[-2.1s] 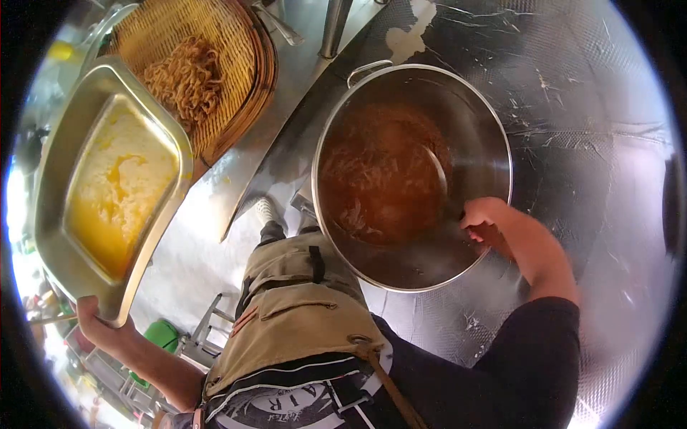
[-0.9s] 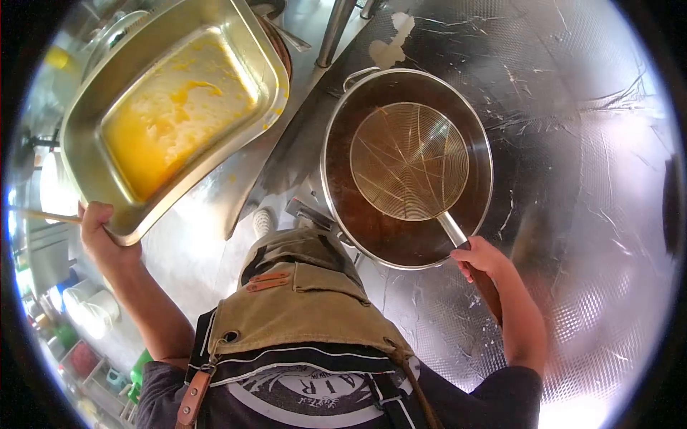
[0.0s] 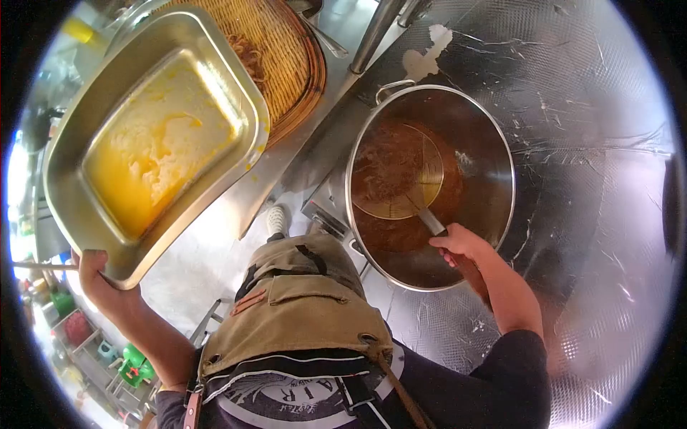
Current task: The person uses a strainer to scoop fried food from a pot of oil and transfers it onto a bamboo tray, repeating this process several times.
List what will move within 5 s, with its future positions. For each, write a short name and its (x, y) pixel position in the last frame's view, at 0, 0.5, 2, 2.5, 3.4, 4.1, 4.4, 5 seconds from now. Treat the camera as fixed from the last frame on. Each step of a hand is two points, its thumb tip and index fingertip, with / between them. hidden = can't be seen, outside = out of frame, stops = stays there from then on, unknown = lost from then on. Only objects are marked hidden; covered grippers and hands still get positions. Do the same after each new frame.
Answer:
rectangular stainless steel pan: (159, 145) (174, 122) (59, 185) (70, 172) (140, 135) (173, 122) (164, 117) (156, 145)
long-handled wire strainer: (397, 169) (443, 182) (210, 33) (375, 63) (427, 172) (418, 184) (412, 155) (423, 192)
long wooden chopsticks: (46, 266) (44, 235) (35, 279) (34, 258) (44, 257) (57, 224) (53, 234) (65, 274)
left hand: (94, 250)/(94, 237) (95, 227)/(87, 202) (59, 252)/(53, 243) (63, 239)/(58, 227) (90, 240)/(85, 227) (111, 216)/(108, 205) (103, 220)/(99, 220) (101, 254)/(102, 243)
right hand: (432, 241)/(443, 250) (444, 296)/(446, 308) (322, 232)/(330, 208) (380, 301)/(383, 290) (406, 194)/(409, 197) (448, 264)/(455, 232) (445, 203)/(447, 182) (460, 234)/(469, 239)

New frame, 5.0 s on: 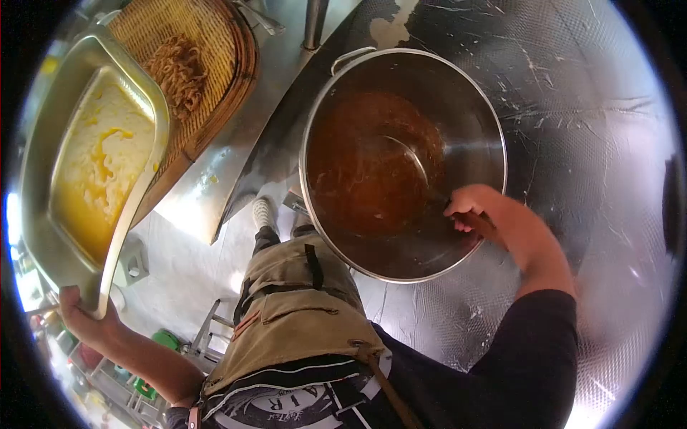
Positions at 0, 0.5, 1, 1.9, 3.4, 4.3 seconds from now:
rectangular stainless steel pan: (99, 166) (99, 149) (121, 110) (108, 156) (137, 133) (40, 139)
long-handled wire strainer: (399, 169) (370, 165) (401, 145) (379, 123) (443, 191) (439, 183)
long wooden chopsticks: (43, 309) hidden (26, 246) (42, 277) hidden hidden
left hand: (67, 284)/(67, 273) (61, 274)/(57, 262) (59, 229)/(56, 212) (72, 260)/(72, 258) (66, 223)/(60, 185) (30, 229)/(24, 223)
right hand: (446, 214)/(458, 219) (423, 217)/(432, 217) (462, 256)/(471, 254) (457, 140)/(455, 132) (403, 322)/(397, 326) (384, 323)/(385, 313)

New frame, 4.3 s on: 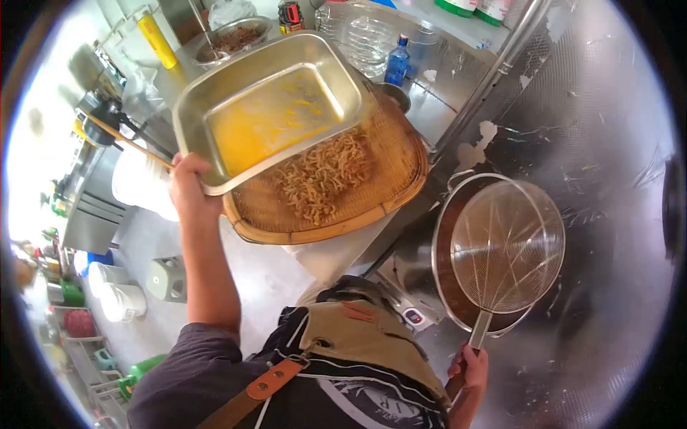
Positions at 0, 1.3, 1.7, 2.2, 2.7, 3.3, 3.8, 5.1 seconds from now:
rectangular stainless steel pan: (270, 113) (226, 156) (421, 200) (472, 241) (480, 242) (496, 233) (498, 233) (486, 228)
long-handled wire strainer: (508, 247) (439, 110) (547, 234) (538, 264) (543, 262) (572, 260) (564, 256) (532, 258)
long wooden chopsticks: (128, 140) (118, 195) (312, 123) (488, 200) (475, 201) (478, 180) (472, 174) (446, 170)
left hand: (199, 165)/(193, 155) (179, 205)/(173, 203) (368, 196)/(367, 193) (469, 229)/(464, 227) (465, 234)/(462, 232) (471, 229)/(473, 224) (467, 228)/(467, 221) (449, 230)/(451, 224)
right hand: (465, 349)/(464, 345) (433, 298)/(437, 278) (496, 342)/(497, 332) (499, 350)/(498, 348) (508, 347)/(509, 347) (527, 351)/(527, 352) (521, 346)/(521, 347) (499, 349)/(500, 351)

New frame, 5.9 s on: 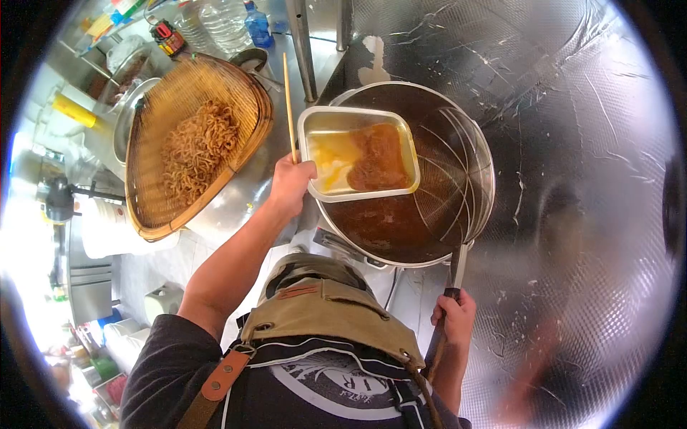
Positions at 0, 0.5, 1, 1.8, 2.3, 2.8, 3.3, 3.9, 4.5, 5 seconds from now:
rectangular stainless steel pan: (359, 156) (376, 152) (375, 132) (385, 165) (396, 152) (379, 158) (379, 156) (376, 152) (385, 160) (384, 145)
long-handled wire strainer: (453, 175) (456, 177) (473, 180) (510, 175) (499, 159) (462, 164) (458, 170) (459, 170) (462, 173) (463, 178)
long wooden chopsticks: (290, 107) (328, 97) (408, 123) (366, 114) (326, 102) (324, 101) (305, 102) (312, 93) (317, 100) (316, 91)
left hand: (314, 171)/(317, 161) (337, 158)/(340, 153) (367, 151)/(364, 146) (359, 159)/(359, 156) (344, 162)/(344, 150) (338, 166)/(335, 157) (329, 164)/(325, 155) (327, 161)/(322, 156) (336, 163)/(330, 156) (333, 151)/(333, 145)
right hand: (443, 297)/(445, 298) (446, 295)/(448, 296) (451, 298)/(451, 298) (472, 300)/(473, 298) (476, 286)/(479, 287) (451, 290)/(452, 291) (447, 294)/(449, 294) (449, 293)/(450, 295) stops

